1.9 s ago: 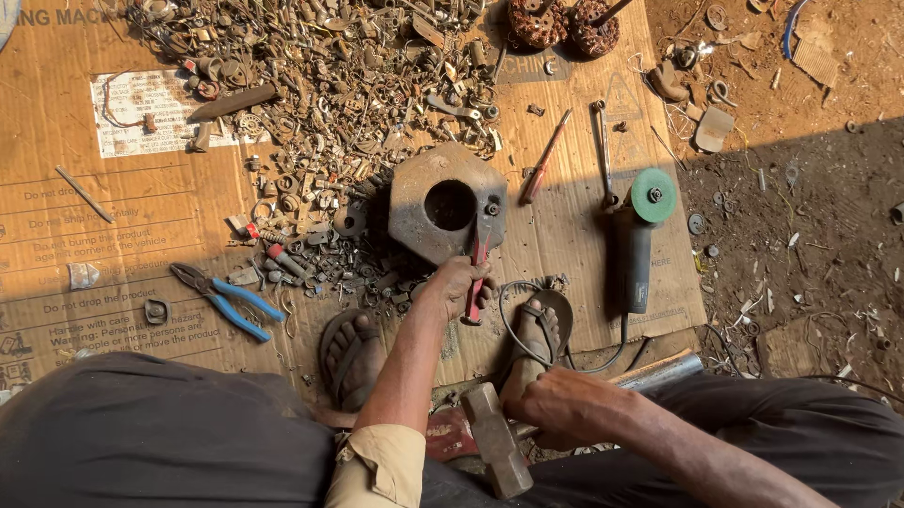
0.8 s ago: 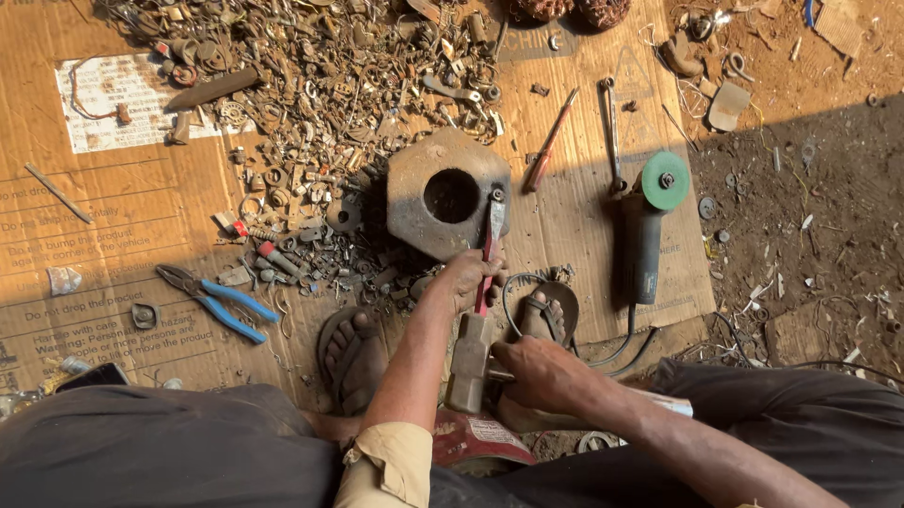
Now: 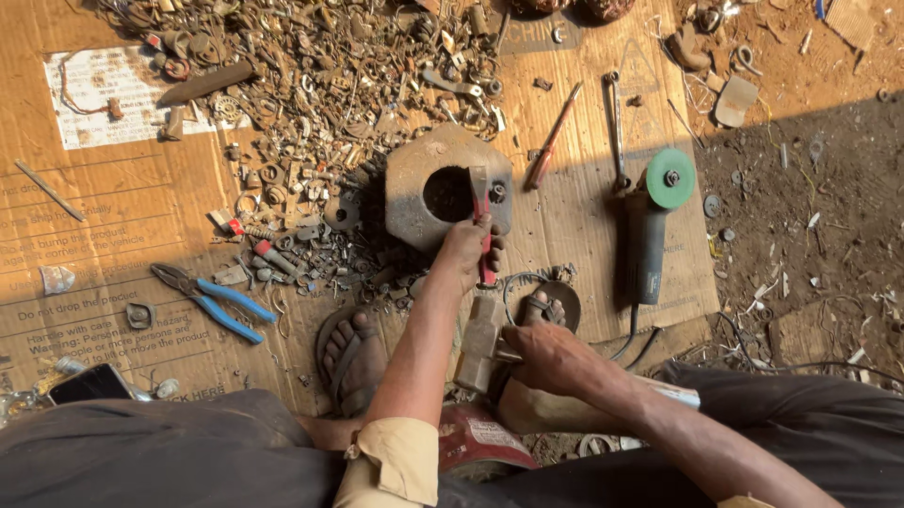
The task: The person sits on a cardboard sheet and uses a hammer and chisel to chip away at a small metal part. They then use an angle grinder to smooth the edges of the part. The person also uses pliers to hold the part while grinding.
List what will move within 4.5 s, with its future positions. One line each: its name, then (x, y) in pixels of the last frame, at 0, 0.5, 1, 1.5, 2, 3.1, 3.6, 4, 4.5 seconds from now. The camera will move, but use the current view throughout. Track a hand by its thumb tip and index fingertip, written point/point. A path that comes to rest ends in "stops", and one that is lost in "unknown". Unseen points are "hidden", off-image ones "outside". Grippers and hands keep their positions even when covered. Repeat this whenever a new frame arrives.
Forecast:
hammer with steel handle: (557, 367) (558, 411) (562, 418) (557, 422) (570, 374) (500, 380) (460, 366) (471, 370) (471, 370)
red chisel: (483, 227) (478, 259) (475, 257) (479, 255) (485, 239) (288, 218) (293, 237) stops
small hexagonal metal fitting: (497, 190) (497, 190) (497, 190) (497, 190) (497, 190) (497, 190) (493, 168) (508, 183) (555, 427)
left hand: (494, 214)/(501, 238) (490, 254)/(488, 274) (488, 256)/(482, 263) (493, 257)/(488, 272) (498, 241)/(493, 254) (314, 224)/(311, 227) (500, 183)/(479, 162) (494, 202)/(498, 178) (534, 444)/(523, 414)
right hand: (517, 376)/(517, 360) (514, 421)/(513, 407) (518, 423)/(520, 410) (530, 430)/(514, 419) (527, 387)/(521, 372) (494, 388)/(483, 369) (440, 410)/(433, 358) (476, 316)/(464, 286) (546, 463)/(533, 398)

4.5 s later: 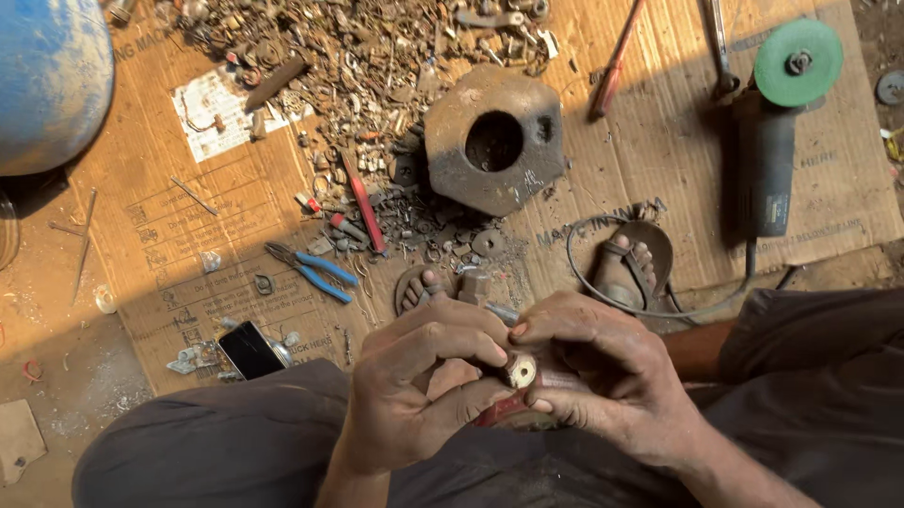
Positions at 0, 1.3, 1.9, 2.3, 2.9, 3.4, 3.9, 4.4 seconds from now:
small hexagonal metal fitting: (521, 371) (542, 379) (533, 378) (535, 371) (534, 363) (539, 355) (531, 359) (539, 367)
left hand: (508, 389)/(491, 357) (545, 400)/(528, 377) (504, 366)/(488, 358) (528, 388)/(517, 361) (537, 367)/(521, 350) (538, 366)/(520, 351) (530, 369)/(511, 355) (522, 396)/(506, 390)
right hand: (535, 410)/(524, 342) (554, 405)/(551, 358) (548, 405)/(540, 363) (558, 393)/(548, 350) (554, 391)/(548, 348) (560, 375)/(548, 342) (548, 375)/(536, 350) (565, 383)/(518, 359)

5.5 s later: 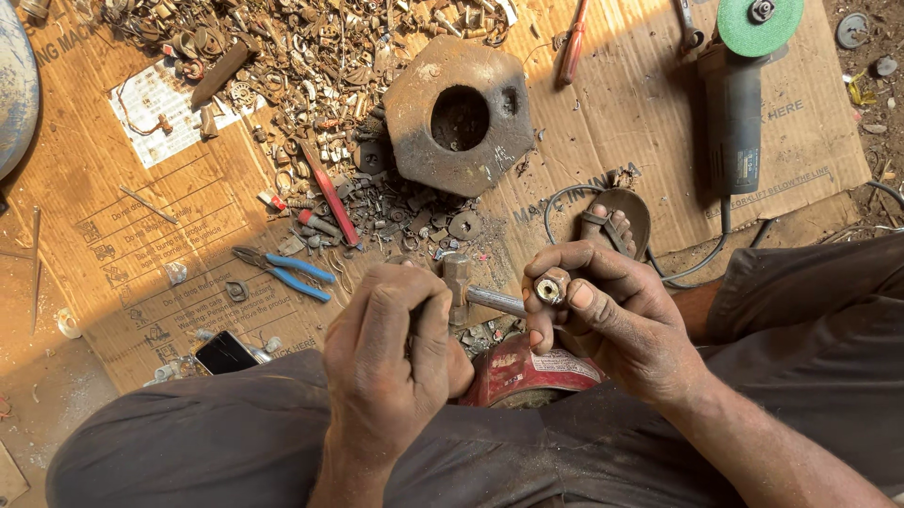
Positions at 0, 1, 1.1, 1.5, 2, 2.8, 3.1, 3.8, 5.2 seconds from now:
small hexagonal metal fitting: (549, 289) (532, 317) (532, 317) (541, 305) (533, 306) (539, 308) (531, 312) (534, 320) hidden
left hand: (455, 292)/(446, 288) (514, 313)/(505, 309) (504, 317)/(497, 315) (524, 324)/(517, 301) (532, 328)/(527, 296) (535, 328)/(530, 299) (536, 335)/(532, 304) (549, 338)/(542, 290) (558, 364)/(540, 317)
right hand: (583, 287)/(536, 272) (549, 331)/(523, 300) (553, 323)/(522, 292) (567, 308)/(522, 280) (545, 335)/(542, 278) (551, 331)/(548, 295) (549, 331)/(545, 294) (562, 316)/(540, 302) (493, 264)/(495, 238)

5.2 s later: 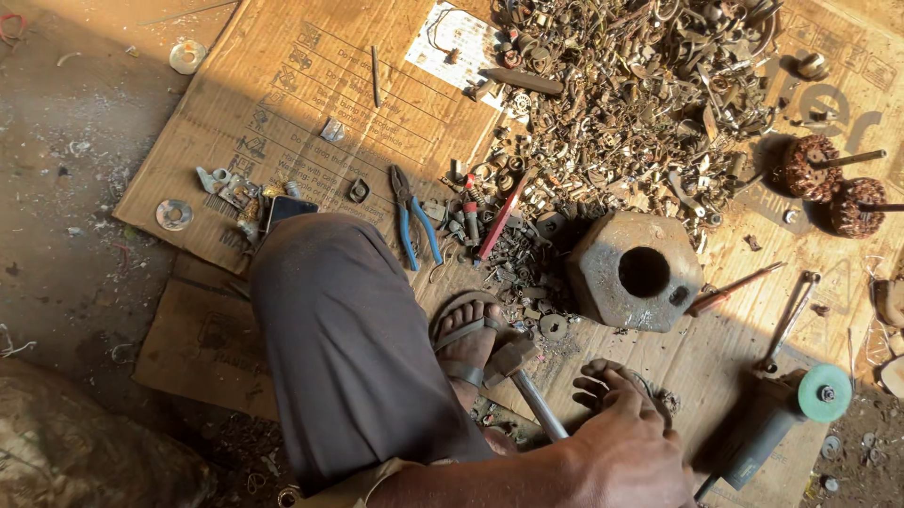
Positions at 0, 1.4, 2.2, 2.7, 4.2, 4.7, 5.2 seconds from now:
small hexagonal metal fitting: hidden (538, 300) (612, 393) (695, 413) (692, 400) (691, 387) (691, 388)
left hand: outside/(649, 463) outside outside (687, 410)/(697, 396) (683, 401)/(693, 388) (634, 342)/(634, 336) (690, 395)/(693, 375)
right hand: (610, 388)/(624, 372) (544, 304)/(537, 288) (613, 412)/(624, 381) (686, 434)/(708, 408) (699, 420)/(692, 390) (701, 400)/(693, 369) (698, 404)/(685, 376)

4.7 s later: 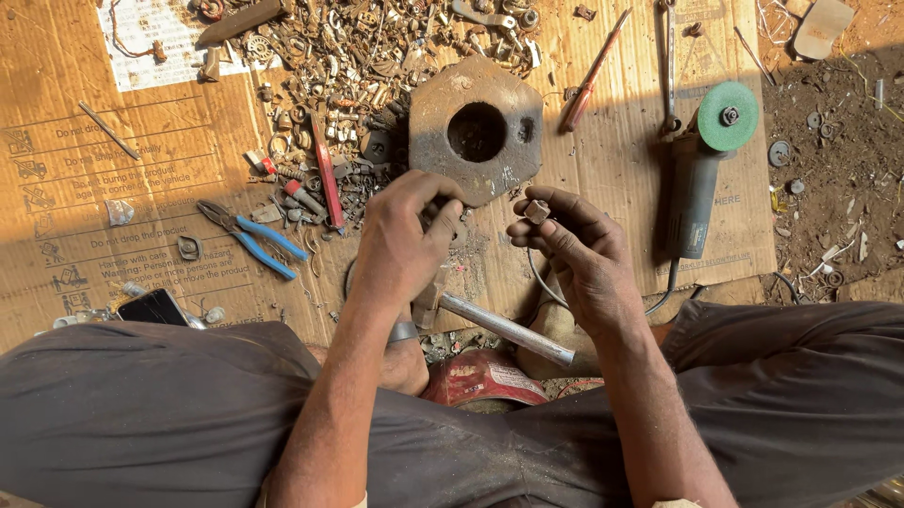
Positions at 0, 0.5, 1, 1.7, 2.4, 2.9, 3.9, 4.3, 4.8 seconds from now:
small hexagonal metal fitting: (537, 212) (529, 216) (524, 215) (528, 180) (499, 224) (556, 219) (534, 246) (533, 243) (513, 202)
blue-handled pliers: (249, 236) (249, 236) (249, 236) (249, 236) (240, 237) (292, 88) (419, 263) (425, 272) (454, 214)
left hand: (462, 207)/(460, 200) (524, 227)/(516, 205) (519, 227)/(517, 207) (391, 213)/(383, 209) (282, 224)/(259, 232) (329, 192)/(324, 166) (385, 283)/(384, 260) (400, 286)/(392, 234) (421, 252)/(420, 195)
right hand: (547, 220)/(534, 191) (546, 227)/(531, 204) (525, 233)/(529, 202) (530, 185)/(525, 168) (522, 230)/(492, 206) (580, 235)/(556, 196) (538, 264)/(542, 227) (535, 260)/(536, 221) (520, 214)/(523, 178)

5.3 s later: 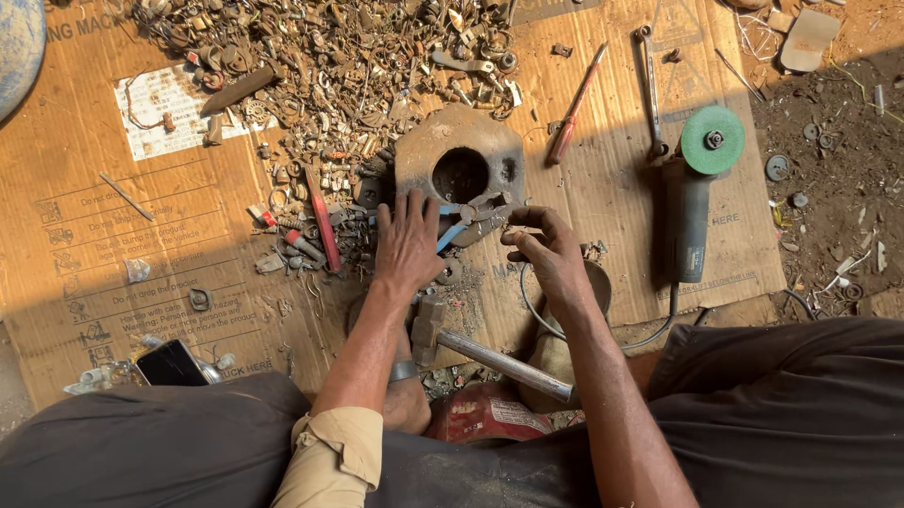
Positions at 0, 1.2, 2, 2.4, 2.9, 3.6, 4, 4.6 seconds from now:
angle grinder with green disc: (694, 193) (694, 193) (664, 195) (706, 173) (695, 255) (672, 247) (601, 202) (546, 197)
left hand: (431, 253)/(430, 199) (452, 262)/(461, 199) (539, 309)/(561, 302) (620, 308)/(612, 236) (592, 382)/(614, 302) (613, 376)/(623, 303) (455, 270)/(429, 183) (411, 248)/(429, 180)
right hand: (516, 233)/(513, 215) (552, 218)/(552, 203) (643, 178)/(645, 193) (718, 178)/(678, 159) (724, 282)/(660, 223) (664, 247)/(640, 228) (592, 213)/(598, 177) (529, 205)/(547, 178)

